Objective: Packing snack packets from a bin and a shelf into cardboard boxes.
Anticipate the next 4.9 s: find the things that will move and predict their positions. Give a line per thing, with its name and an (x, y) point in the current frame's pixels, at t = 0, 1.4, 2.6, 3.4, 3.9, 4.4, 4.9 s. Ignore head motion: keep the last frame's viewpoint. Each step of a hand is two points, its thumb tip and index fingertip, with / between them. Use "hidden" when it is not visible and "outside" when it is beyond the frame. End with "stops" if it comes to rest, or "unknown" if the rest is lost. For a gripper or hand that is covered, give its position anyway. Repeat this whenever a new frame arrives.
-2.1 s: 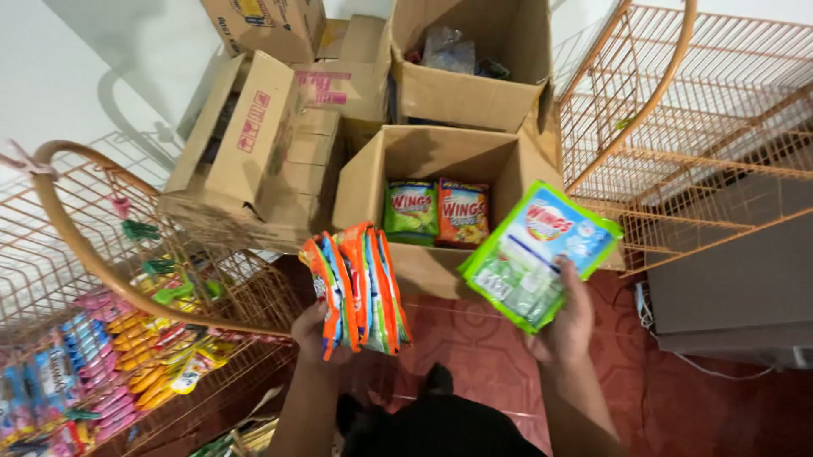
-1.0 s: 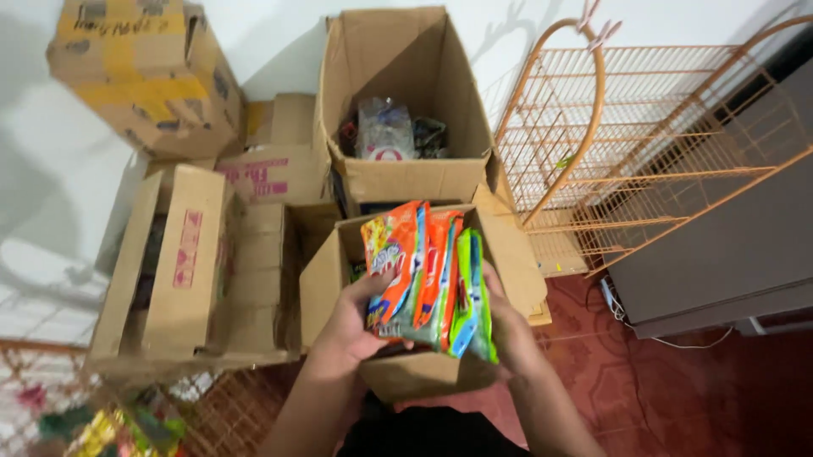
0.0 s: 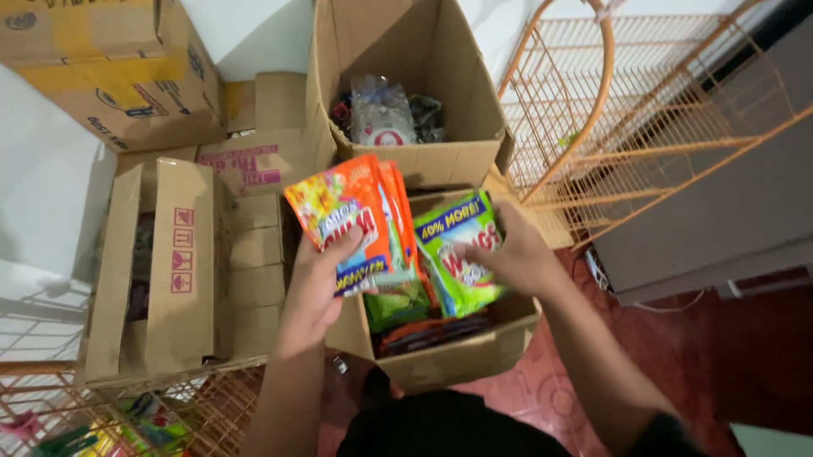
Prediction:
orange Wings sachet bundle: (356, 225) (406, 238) (381, 266) (380, 267) (368, 259) (304, 171) (304, 171)
green Wings sachet bundle: (462, 253) (455, 292) (455, 292) (440, 271) (429, 267) (365, 170) (365, 170)
left hand: (357, 229)/(357, 210) (416, 250)/(392, 222) (365, 282)/(373, 254) (406, 281)/(403, 274) (412, 286)/(407, 265) (355, 422)/(341, 408) outside
right hand: (458, 251)/(475, 218) (421, 246)/(419, 219) (406, 274)/(414, 248) (432, 281)/(425, 272) (438, 283)/(403, 243) (374, 450)/(356, 441) (352, 433)/(349, 429)

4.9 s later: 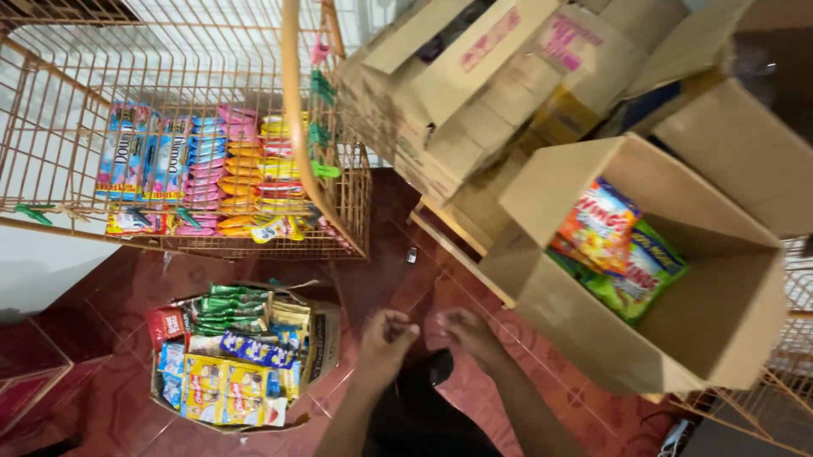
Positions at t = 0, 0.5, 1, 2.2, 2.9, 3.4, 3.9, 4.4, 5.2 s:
small black device: (412, 255) (412, 255) hidden (392, 286) (336, 148) (325, 143) hidden hidden (176, 241)
red Nescafe sachet strip: (333, 231) (333, 231) (333, 231) (333, 231) (333, 231) (278, 99) (289, 94) (264, 127) outside
blue clothespin: hidden hidden hidden hidden hidden hidden (222, 24) (269, 23) hidden
left hand: (414, 330)/(405, 323) (381, 303)/(382, 295) (387, 250)/(384, 236) (319, 316)/(328, 309) (233, 110)/(224, 100) (200, 67)/(194, 73) (191, 55)/(194, 73) outside unknown
right hand: (442, 321)/(438, 316) (405, 297)/(404, 295) (366, 260)/(365, 250) (349, 342)/(342, 330) (159, 89)/outside (117, 27)/outside (238, 9)/(247, 2) (275, 1)/(286, 12) outside

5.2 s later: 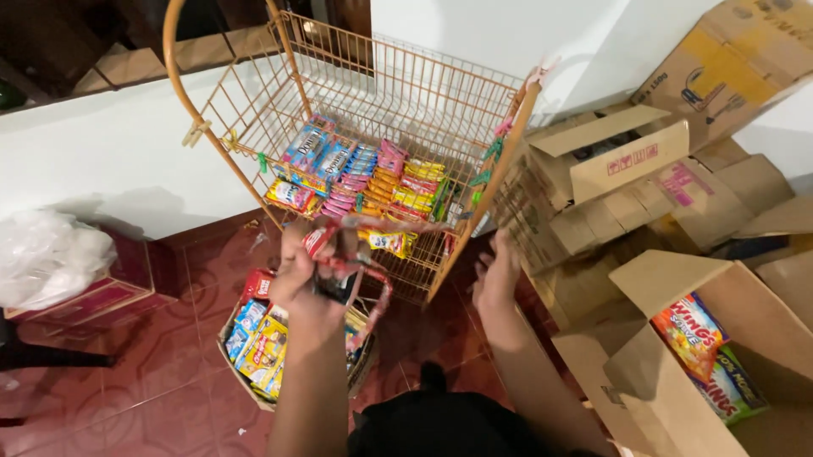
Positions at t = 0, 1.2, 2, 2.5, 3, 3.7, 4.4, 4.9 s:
small black device: (333, 287) hidden (576, 434) outside outside hidden hidden hidden
red Nescafe sachet strip: (349, 248) outside outside outside hidden outside outside hidden
left hand: (301, 256)/(320, 252) (453, 319)/(470, 297) (601, 443)/(601, 429) outside outside outside outside outside
right hand: (504, 234)/(498, 236) outside/(488, 404) outside outside unknown

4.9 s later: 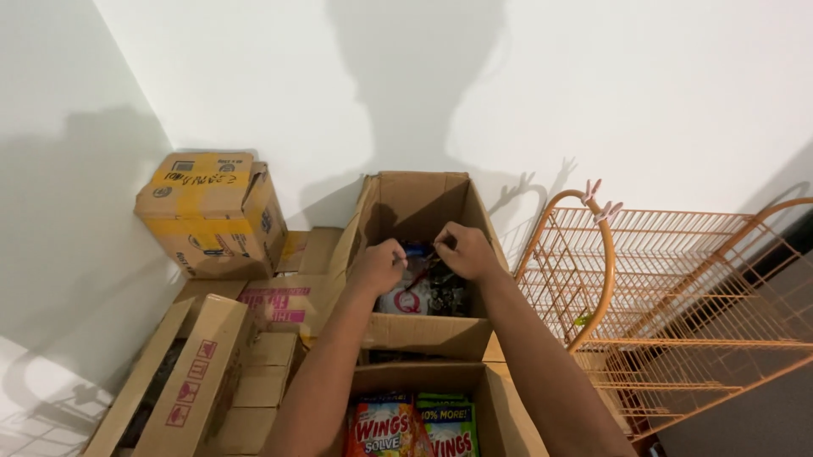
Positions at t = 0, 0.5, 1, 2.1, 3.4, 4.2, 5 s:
left hand: (403, 265)/(399, 262) (393, 260)/(388, 258) outside outside outside outside outside
right hand: (437, 246)/(439, 242) (432, 258)/(436, 254) (394, 264)/(400, 269) outside outside outside outside

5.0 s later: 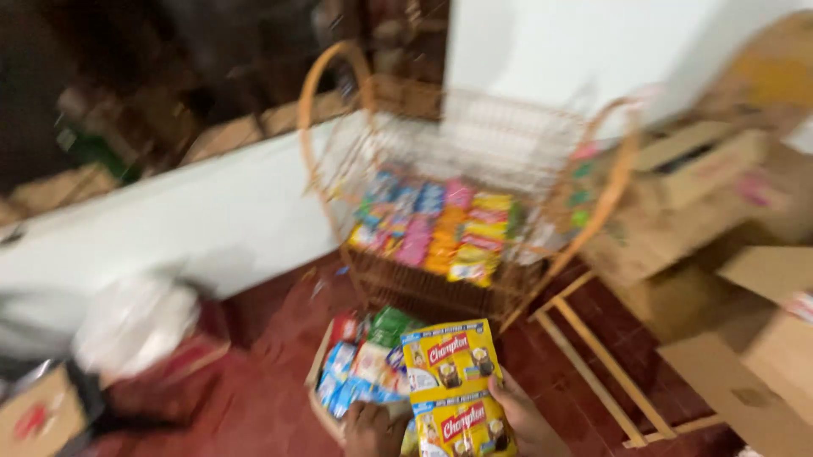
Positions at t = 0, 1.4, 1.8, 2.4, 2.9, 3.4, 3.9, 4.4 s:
yellow Champion sachets: (457, 388) outside outside outside outside outside outside outside
left hand: (407, 419)/(395, 413) outside outside outside outside outside outside outside
right hand: (491, 375)/(471, 361) outside outside outside outside outside outside outside

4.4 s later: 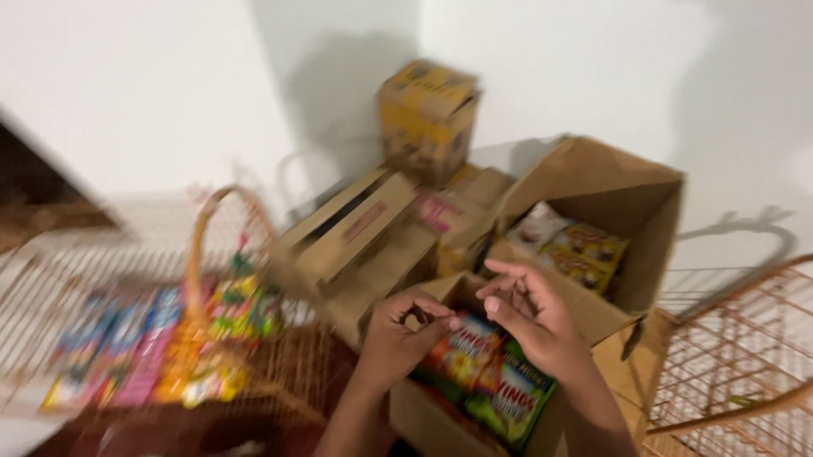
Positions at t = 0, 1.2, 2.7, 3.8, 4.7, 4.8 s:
Coffee-mate sachets: hidden outside outside outside (386, 314) (398, 289)
dark blue sachet strip: hidden outside outside outside (426, 339) (448, 313)
left hand: (456, 318)/(447, 316) outside outside outside (395, 306)/(405, 276) (408, 274)/(417, 246)
right hand: (495, 299)/(491, 266) outside outside outside (423, 340)/(443, 309) (453, 307)/(469, 278)

